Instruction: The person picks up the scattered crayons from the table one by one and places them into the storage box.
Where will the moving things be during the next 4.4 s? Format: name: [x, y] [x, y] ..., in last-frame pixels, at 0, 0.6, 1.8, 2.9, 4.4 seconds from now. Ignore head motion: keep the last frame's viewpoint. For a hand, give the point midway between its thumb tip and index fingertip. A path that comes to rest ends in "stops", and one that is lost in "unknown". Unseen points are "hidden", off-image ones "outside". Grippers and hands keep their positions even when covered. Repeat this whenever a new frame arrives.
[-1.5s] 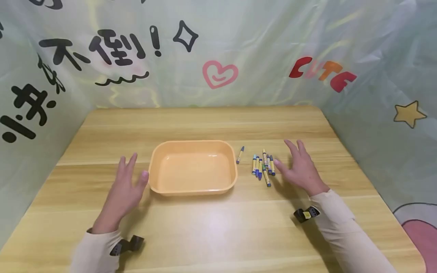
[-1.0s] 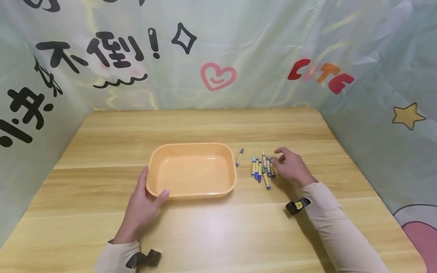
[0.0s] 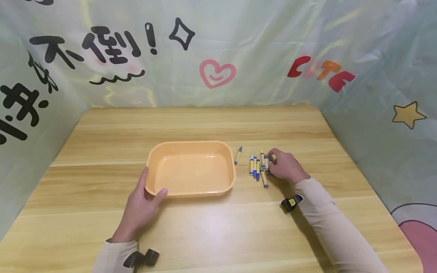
blue crayon with yellow wrapper: [270, 165] [274, 164] [254, 151] [224, 149] [202, 168]
right hand: [275, 161] [276, 157] [253, 144] [222, 143] [204, 160]

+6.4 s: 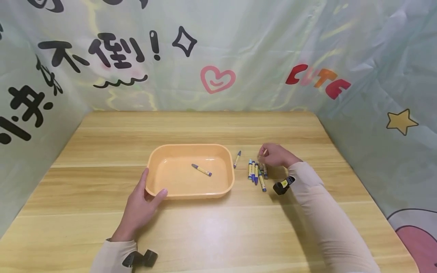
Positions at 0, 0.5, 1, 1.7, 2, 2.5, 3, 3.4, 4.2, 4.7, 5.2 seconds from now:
purple crayon with pale wrapper: [265, 170] [265, 169] [266, 169] [266, 167] [267, 165] [265, 158] [256, 153] [247, 150] [229, 151] [219, 154] [210, 160]
right hand: [263, 159] [268, 164] [269, 163] [269, 162] [269, 159] [265, 153] [254, 148] [245, 145] [226, 147] [215, 149] [206, 156]

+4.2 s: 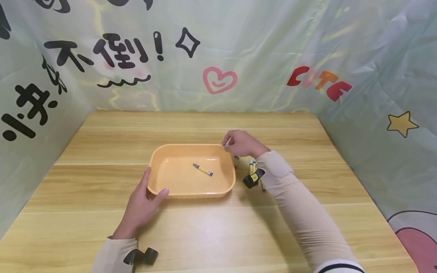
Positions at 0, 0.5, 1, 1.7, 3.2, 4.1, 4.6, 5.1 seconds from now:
purple crayon with pale wrapper: [231, 151] [220, 154] [211, 160] [210, 162] [207, 168] stops
right hand: [227, 147] [216, 149] [208, 156] [207, 159] [243, 148] [264, 158] [266, 162] [268, 160]

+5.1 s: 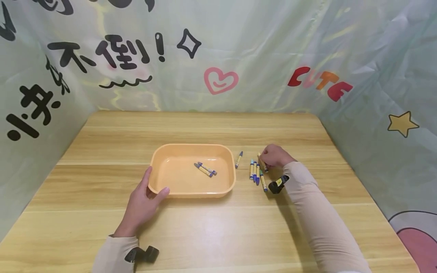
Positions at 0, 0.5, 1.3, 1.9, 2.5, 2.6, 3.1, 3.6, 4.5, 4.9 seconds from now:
yellow crayon: [262, 163] [258, 157] [251, 153] [244, 149] [231, 147] [229, 147] [217, 150] [212, 156] [211, 165] [211, 165]
right hand: [269, 160] [264, 155] [252, 149] [243, 145] [229, 143] [227, 143] [216, 147] [211, 153] [210, 155] [218, 146]

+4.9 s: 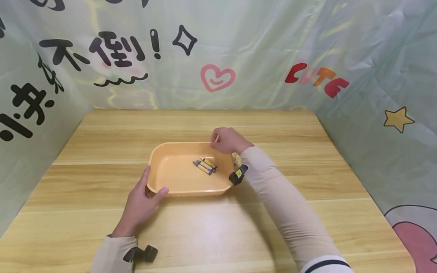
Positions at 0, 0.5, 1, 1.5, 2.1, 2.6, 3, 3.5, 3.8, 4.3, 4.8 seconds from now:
green crayon with yellow wrapper: hidden [262, 179] [262, 179] [262, 179] [263, 178] [260, 178] [260, 177] [268, 177] [269, 172] [263, 161] [251, 153]
right hand: [215, 144] [235, 142] [256, 150] [265, 161] [264, 165] [264, 166] [264, 169] [266, 168] [267, 164] [260, 154] [249, 147]

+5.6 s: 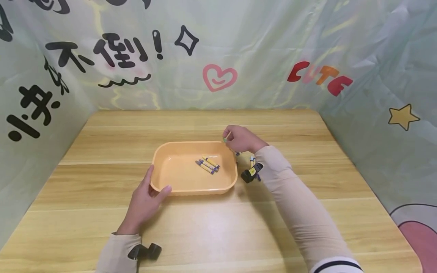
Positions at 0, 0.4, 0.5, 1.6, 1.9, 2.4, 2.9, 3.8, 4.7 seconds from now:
green crayon with yellow wrapper: [231, 147] [222, 149] [220, 150] [206, 167] [192, 183] stops
right hand: [229, 142] [220, 144] [218, 145] [205, 161] [206, 157] [220, 148] [248, 149] [262, 166] [262, 158]

